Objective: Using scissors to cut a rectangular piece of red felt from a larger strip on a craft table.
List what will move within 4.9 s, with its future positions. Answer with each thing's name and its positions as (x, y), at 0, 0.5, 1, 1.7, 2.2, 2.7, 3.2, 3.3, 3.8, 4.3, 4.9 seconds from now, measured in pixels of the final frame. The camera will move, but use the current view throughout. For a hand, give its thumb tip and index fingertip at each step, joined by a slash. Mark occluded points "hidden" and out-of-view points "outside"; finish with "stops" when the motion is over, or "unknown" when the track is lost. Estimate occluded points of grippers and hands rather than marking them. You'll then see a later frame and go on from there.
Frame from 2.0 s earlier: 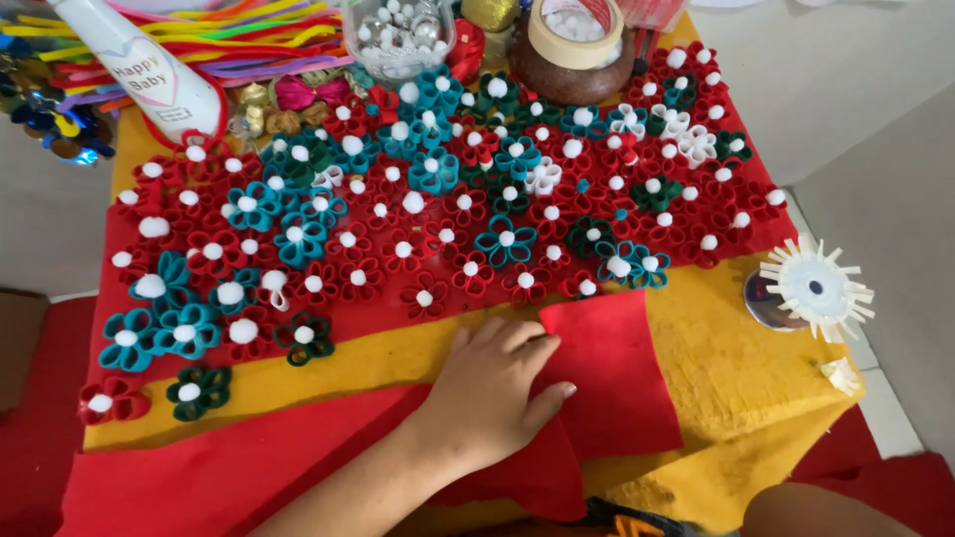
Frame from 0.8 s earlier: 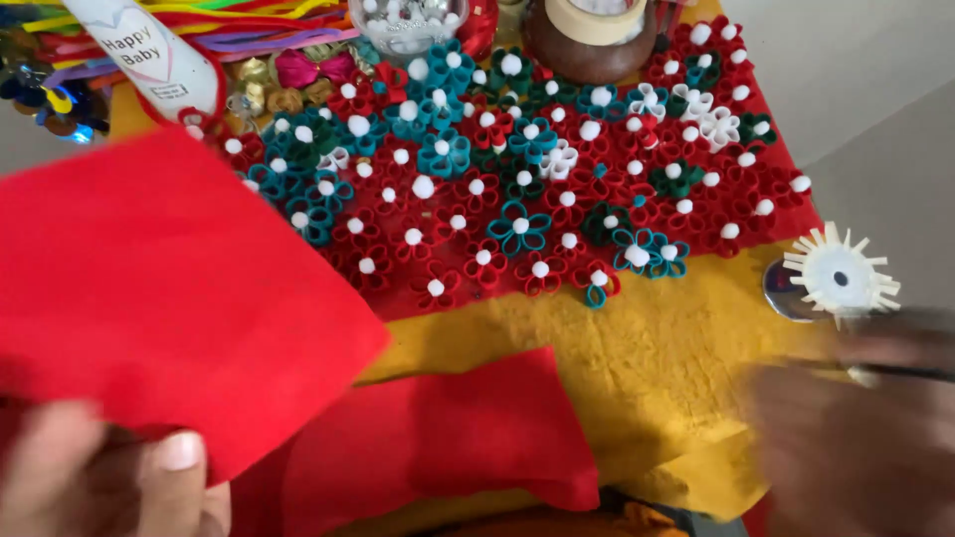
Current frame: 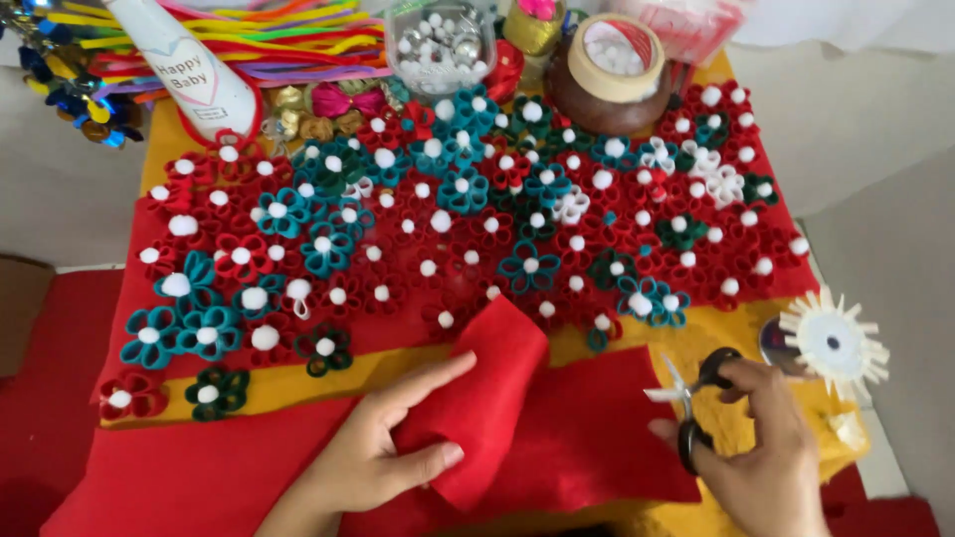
small red felt rectangle: (480, 400) (486, 382) (498, 381) (468, 438) (513, 415) (494, 446) (486, 405) (489, 397) (471, 383) (522, 449) (526, 458)
black-handled scissors: (692, 400) (604, 394) (637, 379) (771, 400) (608, 376) (656, 367) (580, 374) (587, 373) (641, 372) (603, 385) (621, 358)
left hand: (459, 448)/(468, 360) (437, 425)/(447, 416) (458, 440)/(454, 444) (421, 441)/(444, 450) (455, 441)/(462, 379) (432, 450)/(471, 401) (365, 481)/(363, 333) (439, 486)/(367, 349) (463, 446)/(445, 353) (492, 515)/(494, 394) (494, 536)/(502, 412)
right hand: (661, 427)/(716, 372) (576, 448)/(586, 367) (626, 411)/(605, 361) (764, 401)/(743, 368) (564, 390)/(595, 358) (614, 378)/(643, 340) (533, 398)/(559, 354) (541, 387)/(567, 351) (590, 383)/(623, 347) (548, 413)/(608, 347) (551, 385)/(606, 340)

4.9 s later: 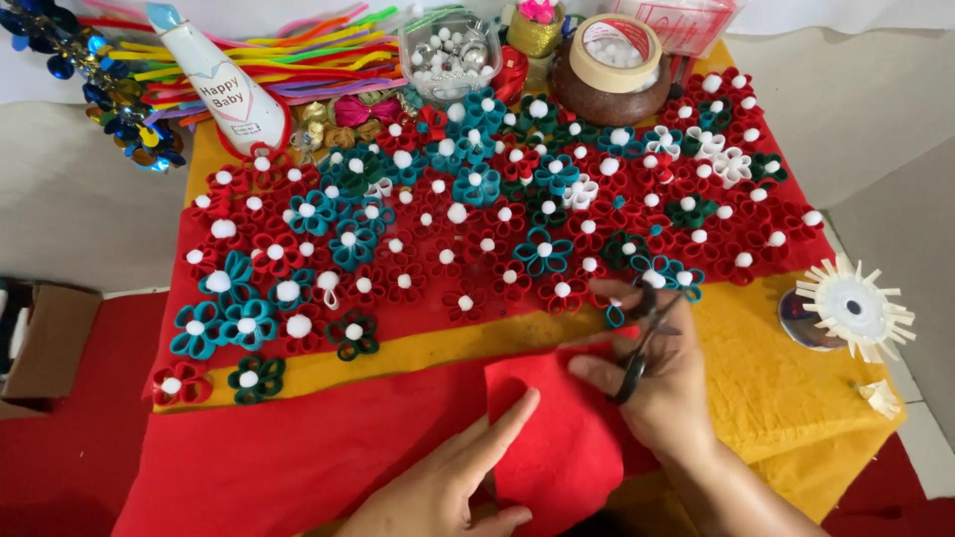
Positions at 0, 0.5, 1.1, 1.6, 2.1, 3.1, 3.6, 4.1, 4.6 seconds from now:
small red felt rectangle: (554, 439) (537, 420) (520, 393) (500, 388) (455, 362) stops
black-handled scissors: (643, 337) (633, 355) (619, 373) (661, 373) (658, 429) (627, 464) (598, 470) (596, 462) (596, 460)
left hand: (526, 517)/(528, 395) (509, 502)/(495, 373) (502, 438)/(464, 344) (489, 437)/(470, 351) (472, 456)/(418, 338) (464, 450)/(417, 334) (464, 449)/(415, 336) (465, 456)/(423, 339) (467, 456)/(422, 341)
right hand: (575, 367)/(627, 320) (586, 379)/(611, 313) (572, 415)/(598, 339) (633, 415)/(630, 340) (616, 472)/(620, 440) (603, 512)/(614, 485) (607, 518)/(592, 506) (605, 506)/(594, 498) (606, 507)/(597, 496)

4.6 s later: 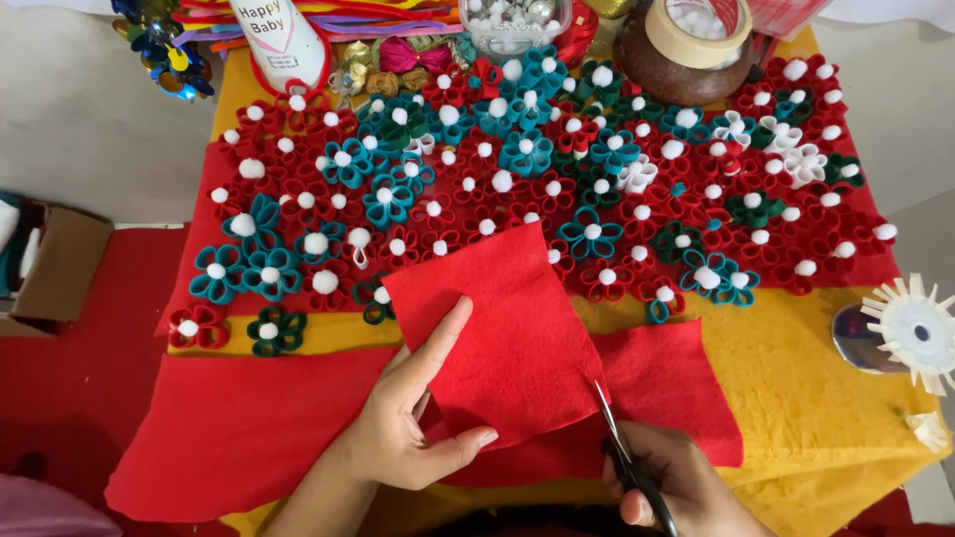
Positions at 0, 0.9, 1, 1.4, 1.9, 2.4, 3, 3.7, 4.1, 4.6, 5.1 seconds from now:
right hand: (635, 503)/(615, 487) (631, 505)/(629, 495) (628, 505)/(632, 497) (645, 503)/(625, 505) (648, 495)/(599, 490) (631, 496)/(592, 472) (624, 497)/(596, 477) (624, 499)/(602, 482) (622, 499)/(607, 486) (619, 499)/(612, 487) (629, 497)/(602, 487)

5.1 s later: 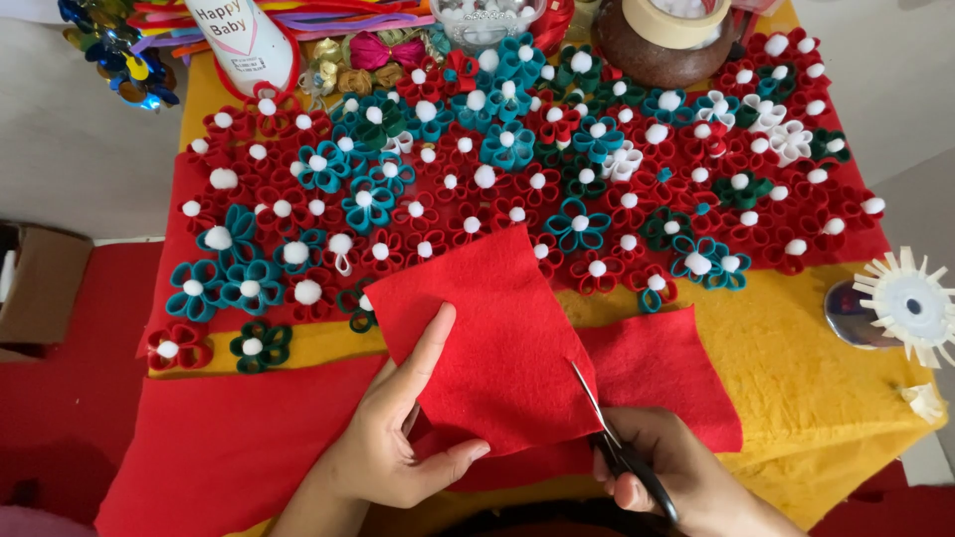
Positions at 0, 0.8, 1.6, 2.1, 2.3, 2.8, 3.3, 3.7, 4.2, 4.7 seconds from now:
small red felt rectangle: (483, 342) (496, 353) (493, 350) (490, 349) (491, 349) (491, 351) (506, 368) stops
black-handled scissors: (610, 437) (606, 423) (606, 420) (603, 416) (602, 416) (603, 418) (611, 418) (605, 417) stops
left hand: (486, 446)/(442, 313) (491, 452)/(459, 325) (491, 454)/(456, 320) (492, 454)/(454, 317) (491, 455)/(455, 318) (489, 455)/(455, 321) (494, 471)/(470, 338) stops
right hand: (630, 489)/(603, 478) (610, 465)/(564, 451) (606, 465)/(576, 453) (600, 463)/(592, 457) (600, 464)/(599, 460) (604, 464)/(581, 458) (617, 458)/(588, 448) (606, 457)/(585, 444) (600, 456)/(606, 444) (602, 458)/(601, 449)

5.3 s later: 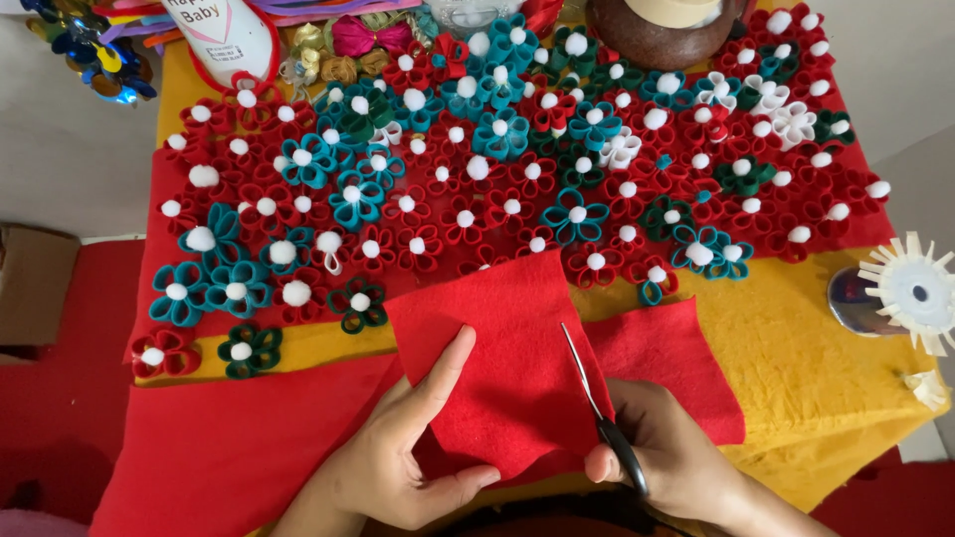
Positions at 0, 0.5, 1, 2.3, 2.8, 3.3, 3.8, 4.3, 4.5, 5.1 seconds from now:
small red felt rectangle: (500, 365) (499, 365) (483, 355) (516, 383) stops
black-handled scissors: (600, 413) (602, 413) (712, 388) (613, 389) (606, 387) (612, 393) stops
left hand: (492, 473)/(461, 335) (491, 473)/(460, 336) (484, 466)/(445, 331) (496, 489)/(485, 350) stops
right hand: (601, 464)/(591, 448) (602, 461)/(610, 446) (684, 436)/(689, 407) (629, 428)/(536, 395) (618, 431)/(546, 405) (625, 435)/(532, 396) (629, 433)/(537, 400) (622, 433)/(544, 404) stops

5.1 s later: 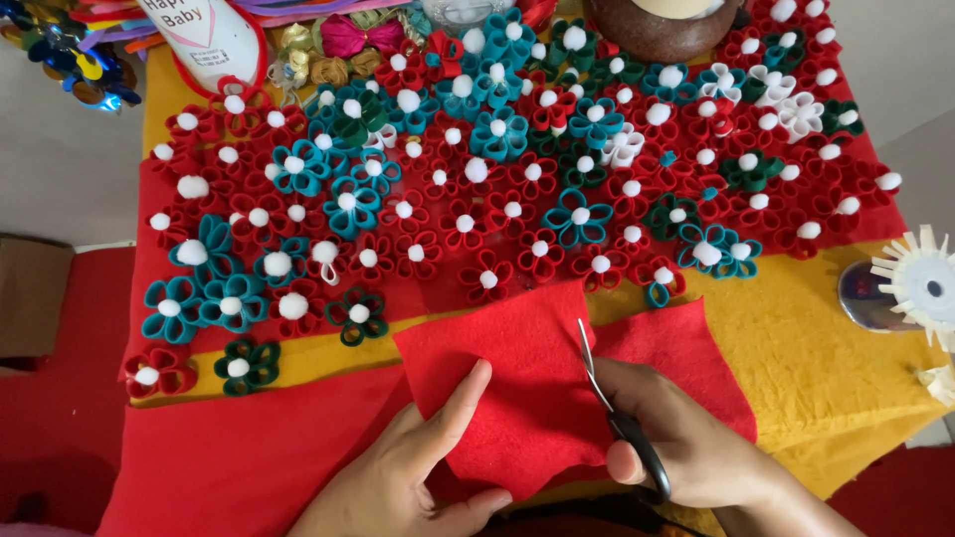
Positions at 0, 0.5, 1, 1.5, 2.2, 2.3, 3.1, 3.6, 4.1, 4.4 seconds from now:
right hand: (621, 457)/(541, 408) (619, 457)/(552, 416) (614, 455)/(573, 431) (630, 466)/(549, 413) (621, 467)/(560, 426) (620, 467)/(562, 427) (612, 460)/(585, 434) (611, 455)/(609, 434) (613, 454)/(605, 436) (622, 465)/(605, 441)

